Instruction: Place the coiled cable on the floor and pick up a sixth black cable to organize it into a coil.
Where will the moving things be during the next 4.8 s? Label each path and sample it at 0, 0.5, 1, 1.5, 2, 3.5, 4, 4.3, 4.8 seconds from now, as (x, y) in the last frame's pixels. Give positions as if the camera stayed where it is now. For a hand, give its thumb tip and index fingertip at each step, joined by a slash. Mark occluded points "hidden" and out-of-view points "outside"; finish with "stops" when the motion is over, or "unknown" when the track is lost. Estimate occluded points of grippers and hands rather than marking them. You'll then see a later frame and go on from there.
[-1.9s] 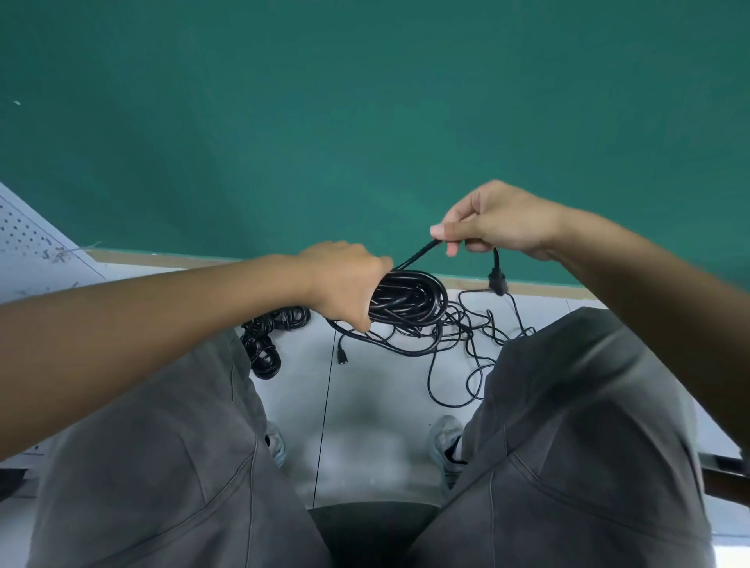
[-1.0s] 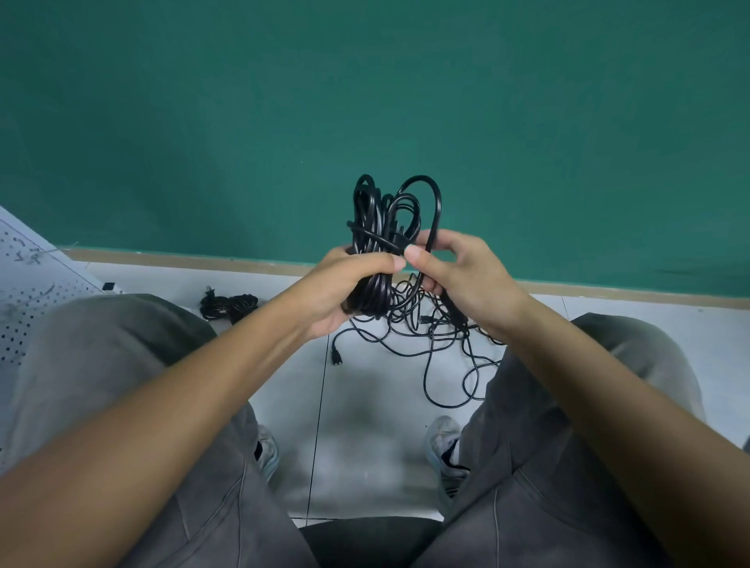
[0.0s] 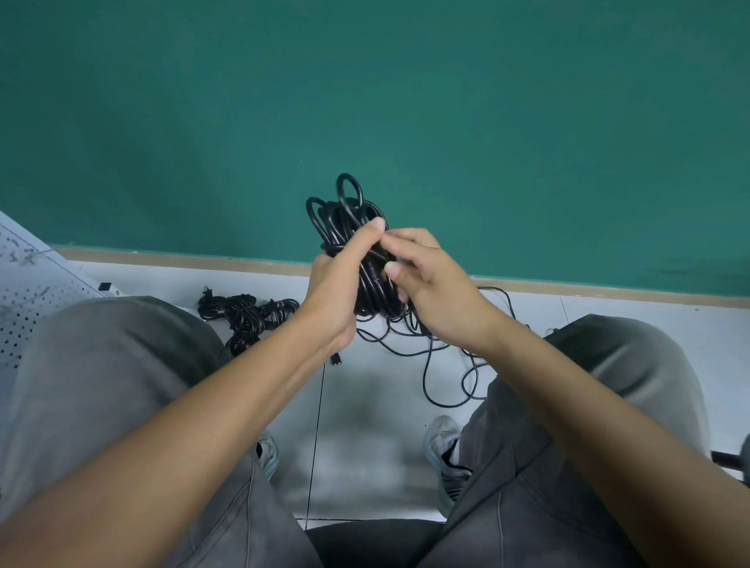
coiled black power cable: (361, 248) (380, 256) (380, 269) (380, 260) (366, 245) (363, 239) (360, 229) (361, 235) (365, 241)
left hand: (387, 226)/(395, 248) (382, 236)/(404, 251) (405, 260)/(399, 273) (392, 249)/(408, 265) (375, 239)/(383, 240) (366, 229)/(369, 232) (362, 237)/(369, 230) (366, 246)/(372, 234) (362, 249)/(376, 246)
right hand: (394, 267)/(370, 247) (416, 259)/(414, 265) (404, 298)/(394, 299) (422, 279)/(422, 279) (426, 253)/(444, 252) (409, 251)/(422, 214) (421, 260)/(429, 213) (425, 261)/(408, 209) (418, 270)/(399, 229)

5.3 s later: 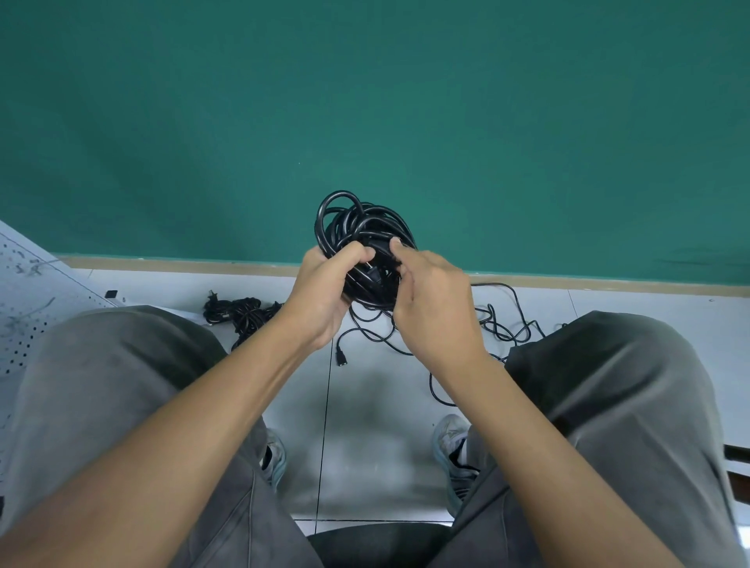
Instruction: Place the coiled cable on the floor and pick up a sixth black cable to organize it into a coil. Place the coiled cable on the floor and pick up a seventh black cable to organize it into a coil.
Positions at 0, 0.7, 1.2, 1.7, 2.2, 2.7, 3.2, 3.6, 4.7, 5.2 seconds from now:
coiled black power cable: (368, 251) (404, 255) (397, 273) (403, 289) (391, 288) (345, 280) (307, 310) (299, 335) (302, 355) (302, 355)
long black power cable: (387, 328) (387, 328) (387, 328) (387, 328) (387, 328) (387, 328) (387, 328) (387, 328) (387, 328) (353, 244)
left hand: (367, 257)/(381, 251) (382, 259)/(394, 244) (405, 268)/(384, 254) (384, 264)/(386, 254) (370, 221)/(364, 220) (343, 242)/(349, 261) (308, 298)/(302, 302) (308, 317)/(302, 322) (354, 359)/(344, 351) (355, 328)/(347, 324)
right hand: (412, 276)/(395, 239) (420, 253)/(411, 255) (412, 231)/(377, 258) (402, 261)/(396, 273) (402, 255)/(395, 270) (344, 238)/(342, 257) (311, 278)/(321, 286) (340, 300)/(340, 304) (357, 327)/(353, 318) (372, 317)/(370, 288)

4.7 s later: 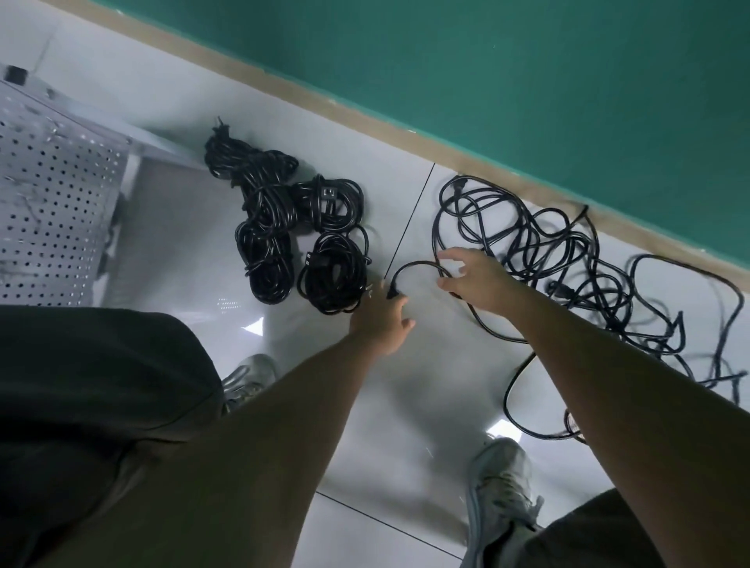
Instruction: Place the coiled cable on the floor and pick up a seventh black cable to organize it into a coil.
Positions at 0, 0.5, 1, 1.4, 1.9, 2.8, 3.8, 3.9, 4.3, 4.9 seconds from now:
long black power cable: (530, 258) (537, 256) (587, 312) outside outside outside hidden hidden outside hidden
left hand: (412, 317)/(401, 294) (434, 297)/(421, 278) (660, 357)/(582, 327) unknown
right hand: (436, 278)/(435, 253) (473, 290)/(492, 225) outside unknown

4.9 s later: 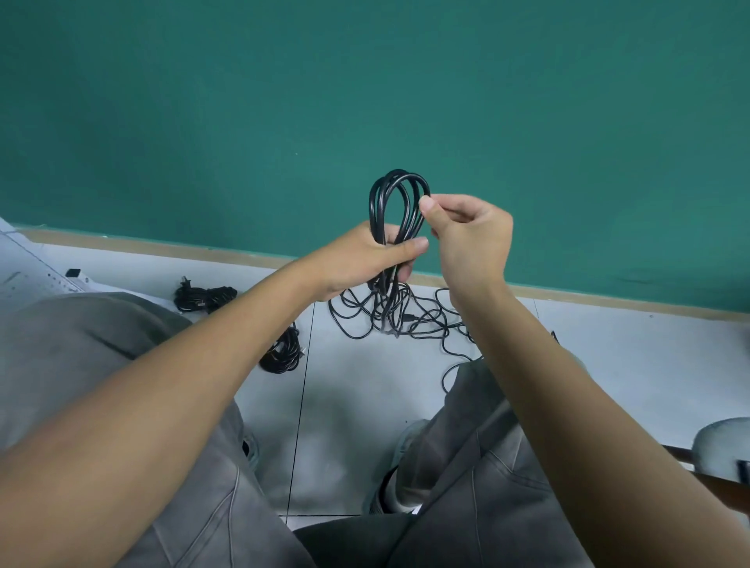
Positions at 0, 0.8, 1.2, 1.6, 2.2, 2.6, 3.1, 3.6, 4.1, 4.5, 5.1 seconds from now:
long black power cable: (395, 228) (398, 232) (377, 210) (405, 232) (332, 176) (401, 235) (403, 229) (366, 202) (393, 233) (383, 217) (406, 241)
left hand: (423, 241)/(412, 266) (434, 239)/(402, 271) (408, 237)/(396, 234) (429, 260)/(431, 261) (369, 183)/(345, 203) (415, 279)/(401, 272) (429, 262)/(427, 249) (403, 194)/(399, 220) (421, 233)/(401, 262) (414, 242)/(409, 252) (434, 267)/(425, 263)
right hand: (424, 200)/(427, 202) (400, 253)/(431, 245) (424, 263)/(427, 261) (436, 201)/(441, 205) (384, 295)/(371, 292) (413, 237)/(439, 245) (448, 220)/(444, 212) (413, 236)/(368, 264) (417, 256)/(428, 249) (413, 260)/(412, 261) (437, 212)/(446, 205)

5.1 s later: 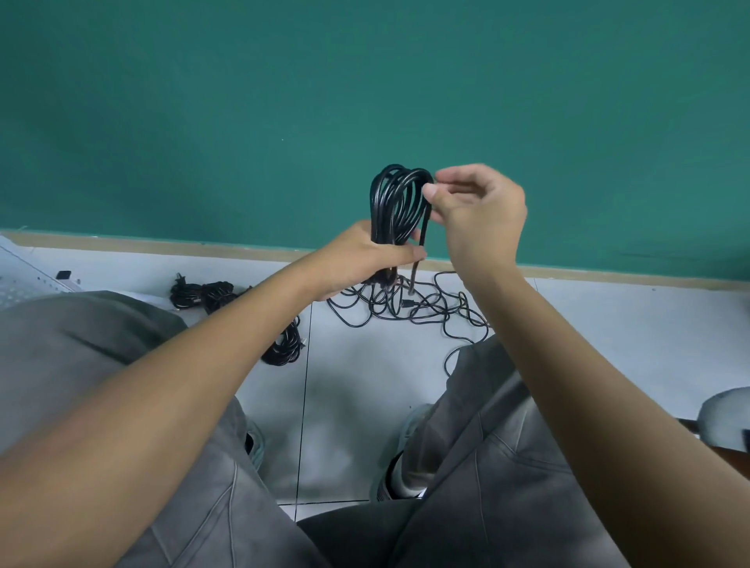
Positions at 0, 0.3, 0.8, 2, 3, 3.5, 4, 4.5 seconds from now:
long black power cable: (396, 223) (385, 219) (321, 173) (399, 222) (393, 214) (377, 216) (381, 209) (353, 196)
left hand: (427, 249)/(418, 245) (422, 237)/(419, 236) (361, 175)/(339, 196) (432, 252)/(424, 254) (432, 229)/(413, 243) (414, 233)/(412, 238) (414, 215)/(415, 232) (384, 191)/(363, 217)
right hand: (427, 190)/(436, 183) (412, 178)/(423, 181) (384, 285)/(372, 287) (426, 182)/(435, 184) (403, 212)/(436, 209) (416, 245)/(423, 236) (420, 184)/(417, 205) (386, 278)/(372, 274)

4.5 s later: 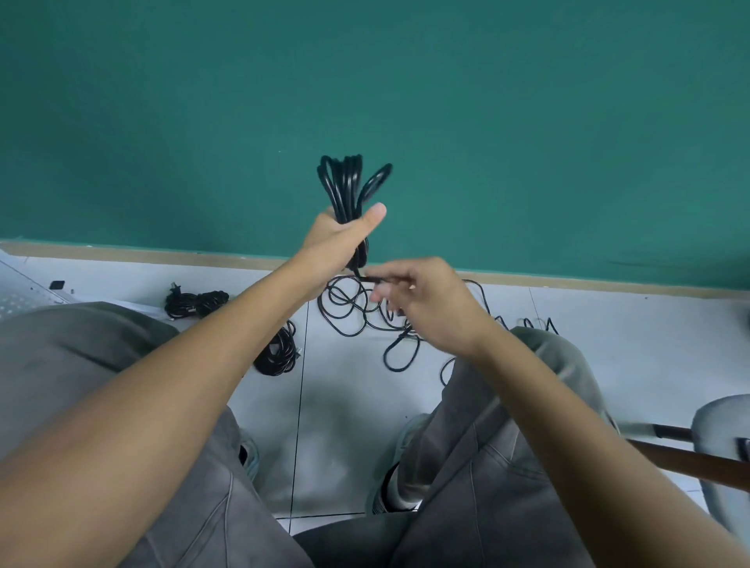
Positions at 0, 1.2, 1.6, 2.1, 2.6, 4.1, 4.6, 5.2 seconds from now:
long black power cable: (349, 208) (383, 239) (390, 248) (376, 231) (377, 229) (391, 238) (379, 237) (379, 230)
left hand: (380, 203)/(359, 228) (398, 272)/(415, 252) (426, 275)/(431, 266) (400, 257)/(412, 250) (408, 251)/(412, 244) (421, 264)/(422, 270) (409, 258)/(417, 253) (412, 246)/(415, 252)
right hand: (382, 289)/(368, 285) (460, 212)/(459, 210) (423, 206)/(413, 206) (428, 204)/(417, 191) (408, 195)/(402, 190) (400, 244)/(421, 254) (435, 241)/(434, 233) (405, 206)/(413, 213)

